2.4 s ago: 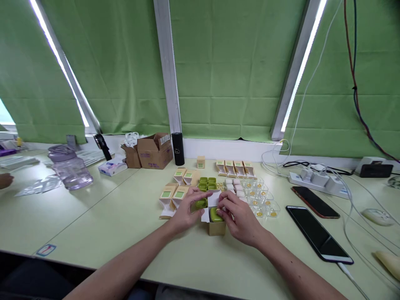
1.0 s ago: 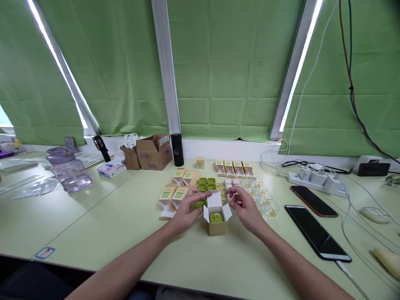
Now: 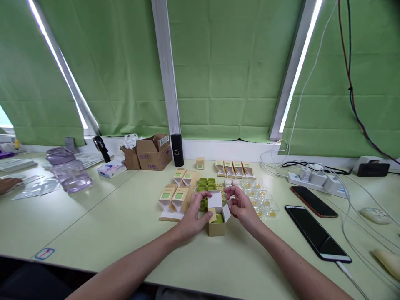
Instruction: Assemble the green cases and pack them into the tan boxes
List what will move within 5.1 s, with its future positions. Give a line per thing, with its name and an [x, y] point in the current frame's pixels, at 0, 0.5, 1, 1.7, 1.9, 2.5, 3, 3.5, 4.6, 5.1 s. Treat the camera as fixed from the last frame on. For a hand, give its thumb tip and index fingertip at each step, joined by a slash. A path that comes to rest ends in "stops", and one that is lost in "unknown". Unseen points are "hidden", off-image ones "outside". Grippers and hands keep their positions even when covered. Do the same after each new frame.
left hand: [213, 212]/[211, 198] [211, 212]/[211, 198] [212, 212]/[211, 198] [212, 212]/[208, 195] [212, 211]/[212, 198] [213, 211]/[212, 209] [211, 212]/[212, 211] [210, 221]/[211, 218] [210, 219]/[211, 220] [206, 211]/[209, 212]
right hand: [230, 209]/[225, 193] [226, 209]/[224, 194] [219, 210]/[222, 195] [218, 212]/[220, 196] [219, 211]/[220, 196] [222, 207]/[220, 199] [224, 215]/[223, 213] [224, 219]/[224, 221] [226, 225]/[225, 225] [232, 216]/[222, 202]

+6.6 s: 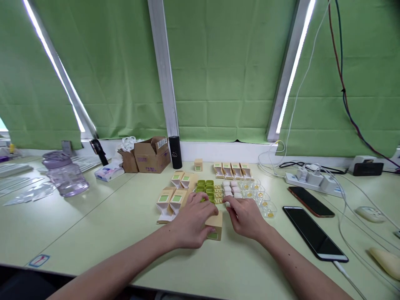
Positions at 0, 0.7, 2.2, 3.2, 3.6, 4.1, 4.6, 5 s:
small tan box: [214, 225] [199, 159] hidden [199, 169] stops
green square case: [210, 206] [210, 206] [210, 206] [210, 206] [210, 206] [214, 205] [220, 200] [220, 200]
left hand: [212, 232]/[217, 219] [199, 162]/[202, 154] unknown
right hand: [232, 209]/[224, 204] [227, 212]/[221, 204] [224, 216]/[217, 208] [222, 218]/[220, 218] [224, 213]/[222, 208] [224, 211]/[220, 200] [224, 208]/[222, 194] [224, 209]/[221, 193]

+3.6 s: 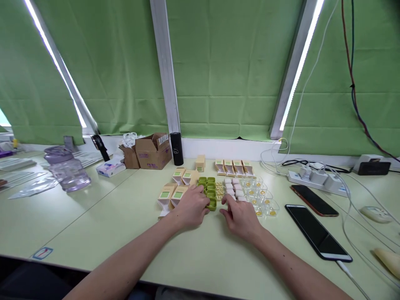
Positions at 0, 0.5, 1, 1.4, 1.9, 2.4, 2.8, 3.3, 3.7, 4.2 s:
green square case: [211, 204] [215, 202] [221, 198] [222, 197] [221, 196] [220, 194] [221, 196] [222, 196] [220, 199] [210, 190]
left hand: [208, 209]/[205, 212] [210, 205]/[208, 212] [213, 204]/[218, 203] [213, 202]/[221, 192] [214, 199]/[218, 189] [214, 195]/[214, 191] [213, 195]/[216, 196] [215, 200]/[215, 198] [215, 204]/[224, 194] [209, 195]/[208, 182]
right hand: [225, 210]/[223, 205] [225, 208]/[221, 197] [225, 206]/[223, 191] [226, 206]/[223, 191] [225, 202]/[225, 188] [224, 205]/[224, 188] [224, 203]/[223, 189] [225, 201]/[222, 188] [222, 199]/[223, 188] [232, 208]/[222, 204]

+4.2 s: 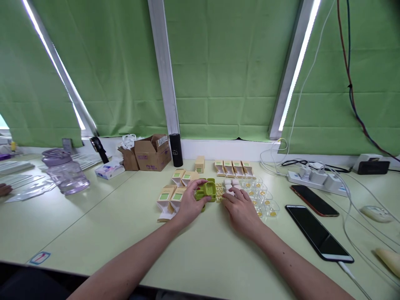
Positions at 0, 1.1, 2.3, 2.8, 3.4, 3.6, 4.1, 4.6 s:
green square case: [210, 191] [211, 191] [215, 195] [217, 197] [219, 201] stops
left hand: [209, 197]/[207, 183] [211, 198]/[208, 184] [214, 203]/[212, 188] [216, 205]/[216, 191] [218, 209]/[220, 193] [218, 210]/[220, 194] [219, 209]/[221, 195] [216, 206]/[219, 191]
right hand: [232, 209]/[222, 205] [230, 199]/[224, 201] [230, 192]/[230, 190] [227, 198]/[225, 196] [225, 200]/[221, 200] [225, 200]/[221, 201] [224, 200]/[220, 202] [226, 204]/[219, 198]

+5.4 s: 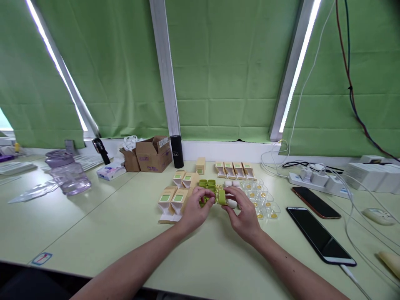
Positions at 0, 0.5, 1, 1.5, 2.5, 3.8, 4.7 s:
left hand: [214, 198]/[214, 198] [217, 198]/[216, 202] [219, 197]/[216, 201] [219, 197]/[215, 201] [218, 196]/[214, 199] [217, 204]/[219, 191] [217, 204]/[218, 190]
right hand: [226, 204]/[223, 190] [224, 205]/[222, 193] [223, 205]/[222, 192] [224, 204]/[222, 192] [225, 203]/[223, 192] [226, 205]/[216, 198] [225, 204]/[216, 199]

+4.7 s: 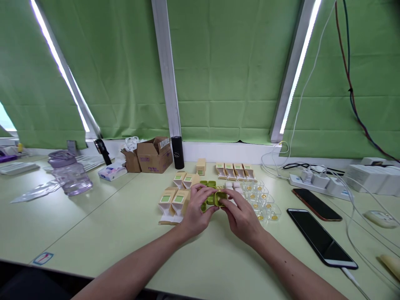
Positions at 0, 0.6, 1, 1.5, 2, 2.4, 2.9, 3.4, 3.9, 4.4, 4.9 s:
green square case: [221, 199] [220, 199] [221, 199] [221, 197] [221, 197] [221, 199] [219, 198] [214, 197] [211, 194] stops
small yellow ring piece: hidden hidden hidden [220, 195] [219, 197] [218, 196] [217, 194] [210, 197] hidden hidden hidden
white rounded insert: [232, 204] [232, 204] [232, 204] [232, 204] [232, 204] [232, 204] [232, 204] [232, 204] [232, 204] [231, 203] [230, 194]
left hand: [217, 205]/[219, 191] [217, 206]/[219, 192] [219, 205]/[219, 191] [215, 202]/[218, 191] [215, 198]/[215, 195] [216, 197]/[216, 201] [222, 208]/[219, 188] [216, 205]/[216, 189] [214, 200]/[210, 185] stops
right hand: [226, 206]/[216, 201] [226, 205]/[216, 200] [227, 206]/[217, 197] [228, 204]/[223, 193] [225, 205]/[223, 192] [223, 207]/[222, 194] [224, 205]/[224, 192] [237, 194]/[234, 189] [244, 206]/[240, 201] [236, 207]/[233, 202] [232, 194]/[231, 193]

